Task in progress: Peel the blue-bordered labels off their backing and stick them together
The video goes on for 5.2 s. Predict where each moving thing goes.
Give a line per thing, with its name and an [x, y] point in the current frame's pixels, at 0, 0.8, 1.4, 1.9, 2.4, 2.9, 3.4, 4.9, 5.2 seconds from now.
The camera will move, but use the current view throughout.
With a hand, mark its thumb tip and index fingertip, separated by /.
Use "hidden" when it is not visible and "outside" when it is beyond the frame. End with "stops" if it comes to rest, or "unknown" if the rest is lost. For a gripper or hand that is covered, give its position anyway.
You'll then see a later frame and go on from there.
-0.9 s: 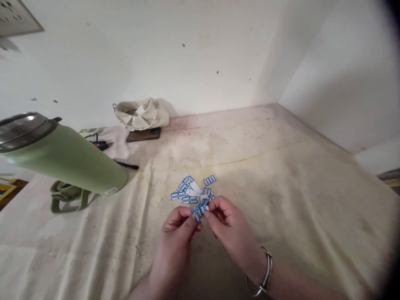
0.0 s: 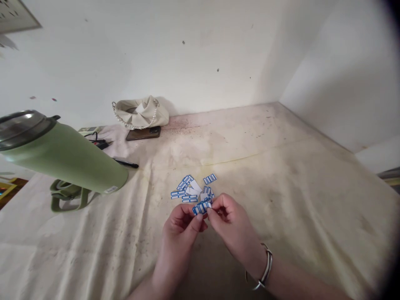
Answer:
stack of blue-bordered labels: [201, 208] [189, 201] [189, 200] [188, 200] [201, 211] [202, 212] [201, 210] [189, 201] [184, 200]
small blue-bordered label sheet: [204, 197] [204, 198] [206, 204] [210, 199] [201, 217] [202, 215] hidden hidden hidden
left hand: [202, 216]/[199, 215] [186, 207]/[181, 210] [186, 206]/[181, 209] [185, 205]/[181, 209] [203, 216]/[198, 220] [204, 216]/[201, 219] [204, 213]/[200, 217] [187, 206]/[184, 209] [183, 205]/[182, 207]
right hand: [208, 211]/[212, 214] [206, 205]/[204, 197] [206, 211]/[202, 202] [212, 197]/[208, 203] [208, 213]/[211, 215] [209, 210]/[214, 217] [208, 212]/[212, 217] [220, 193]/[218, 194] [211, 205]/[206, 191]

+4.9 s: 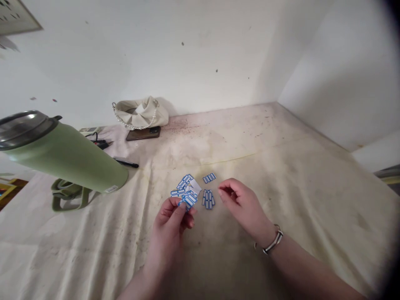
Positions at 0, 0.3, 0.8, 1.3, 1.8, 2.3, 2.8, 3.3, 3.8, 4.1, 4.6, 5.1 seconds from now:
stack of blue-bordered labels: [189, 199] [184, 198] [189, 198] [189, 199] [190, 200] [203, 204] [203, 204] [204, 205] [206, 219] [206, 216] [209, 216] [205, 209]
small blue-bordered label sheet: [208, 203] [207, 201] [212, 198] [214, 202] [218, 201] [203, 215] [201, 212] [202, 210] hidden hidden hidden hidden
left hand: [187, 204]/[184, 207] [183, 203]/[181, 205] [186, 203]/[186, 205] [186, 203]/[185, 207] [188, 203]/[187, 207] [200, 210]/[199, 216] [201, 212]/[200, 218] [199, 211]/[202, 212] [203, 218]/[203, 216] [203, 215]/[203, 216] [205, 218]/[204, 216] [203, 213]/[201, 213]
right hand: [219, 191]/[217, 192] [210, 203]/[206, 190] [212, 197]/[214, 203] [216, 199]/[222, 207] [220, 199]/[216, 198] [205, 210]/[208, 214] [203, 206]/[209, 207] [205, 204]/[208, 209] [203, 235]/[196, 213] [204, 229]/[196, 206] [202, 231]/[197, 215] [206, 210]/[208, 215]

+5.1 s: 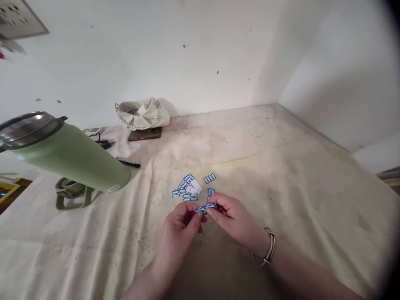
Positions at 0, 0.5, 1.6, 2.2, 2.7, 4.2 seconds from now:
stack of blue-bordered labels: [206, 208] [206, 210] [185, 195] [193, 199] [193, 200] [211, 211]
small blue-bordered label sheet: [211, 193] [211, 193] [215, 194] [219, 191] [221, 190] [219, 183]
left hand: [204, 212]/[202, 212] [203, 218]/[200, 205] [181, 198]/[177, 203] [187, 202]/[184, 206] [188, 202]/[186, 208] [209, 217]/[205, 220]
right hand: [207, 210]/[209, 214] [208, 207]/[211, 211] [213, 198]/[212, 195] [218, 193]/[214, 191] [227, 191]/[223, 192] [213, 218]/[216, 236]

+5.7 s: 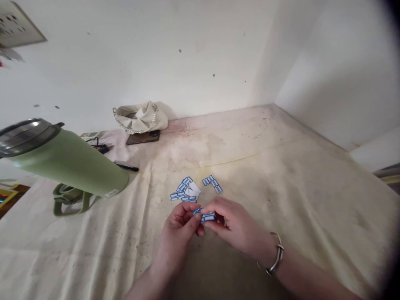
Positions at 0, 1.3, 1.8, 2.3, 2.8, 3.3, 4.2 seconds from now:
stack of blue-bordered labels: [205, 216] [208, 211] [205, 212] [198, 208] [191, 202] [197, 205] [209, 219]
small blue-bordered label sheet: [217, 186] [217, 186] [217, 186] [217, 186] [215, 185] [206, 217] [212, 221]
left hand: [202, 214]/[199, 209] [199, 216]/[201, 210] [198, 213]/[198, 215] [192, 209]/[190, 214] [186, 206]/[185, 212] [190, 208]/[190, 212] [206, 224]/[209, 225]
right hand: [207, 224]/[199, 215] [207, 214]/[205, 219] [202, 230]/[198, 198] [210, 210]/[207, 192] [215, 190]/[220, 189] [211, 217]/[203, 223] [212, 224]/[217, 235]

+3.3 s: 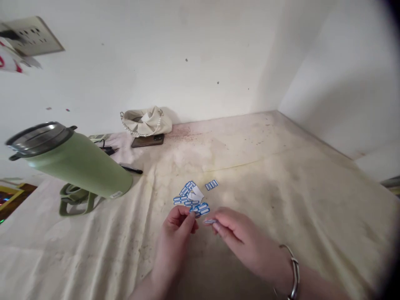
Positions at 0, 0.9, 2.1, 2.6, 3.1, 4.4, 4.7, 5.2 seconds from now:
stack of blue-bordered labels: [200, 210] [213, 225] [210, 220] [210, 218] [209, 222] [208, 222] [207, 226] [201, 215]
left hand: [194, 213]/[193, 217] [210, 229]/[212, 230] [208, 225]/[206, 228] [206, 222]/[204, 224] [204, 222]/[205, 223] [207, 224]/[204, 227] [199, 214]/[208, 222] [200, 218]/[199, 222]
right hand: [215, 223]/[206, 228] [215, 229]/[220, 241] [216, 225]/[222, 236] [213, 219]/[219, 230] [211, 238]/[203, 210] [213, 217]/[218, 233] [212, 217]/[218, 234] [212, 211]/[217, 227]

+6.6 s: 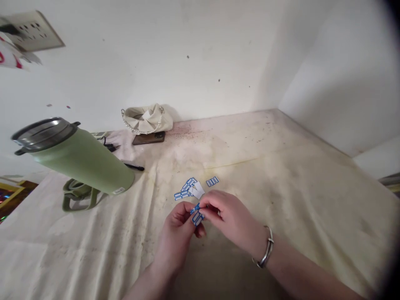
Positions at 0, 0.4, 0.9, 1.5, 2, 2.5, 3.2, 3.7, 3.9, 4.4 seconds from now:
stack of blue-bordered labels: [196, 209] [198, 206] [201, 208] [199, 206] [197, 205] [196, 204] [196, 204] [199, 207] [199, 206] [198, 201]
small blue-bordered label sheet: [198, 218] [199, 215] [201, 217] [202, 206] hidden hidden hidden hidden hidden hidden
left hand: [202, 213]/[200, 217] [201, 211]/[199, 216] [203, 214]/[203, 217] [198, 209]/[199, 213] [197, 209]/[197, 210] [193, 206]/[196, 205] [196, 206]/[197, 205] [194, 208]/[197, 214] [195, 206]/[197, 215] [193, 203]/[195, 207]
right hand: [202, 209]/[202, 212] [204, 206]/[202, 197] [204, 210]/[204, 207] [202, 212]/[201, 204] [202, 207]/[207, 215] [200, 209]/[207, 216] [197, 212]/[196, 208] [198, 215]/[192, 203] [198, 214]/[193, 202] [201, 201]/[204, 205]

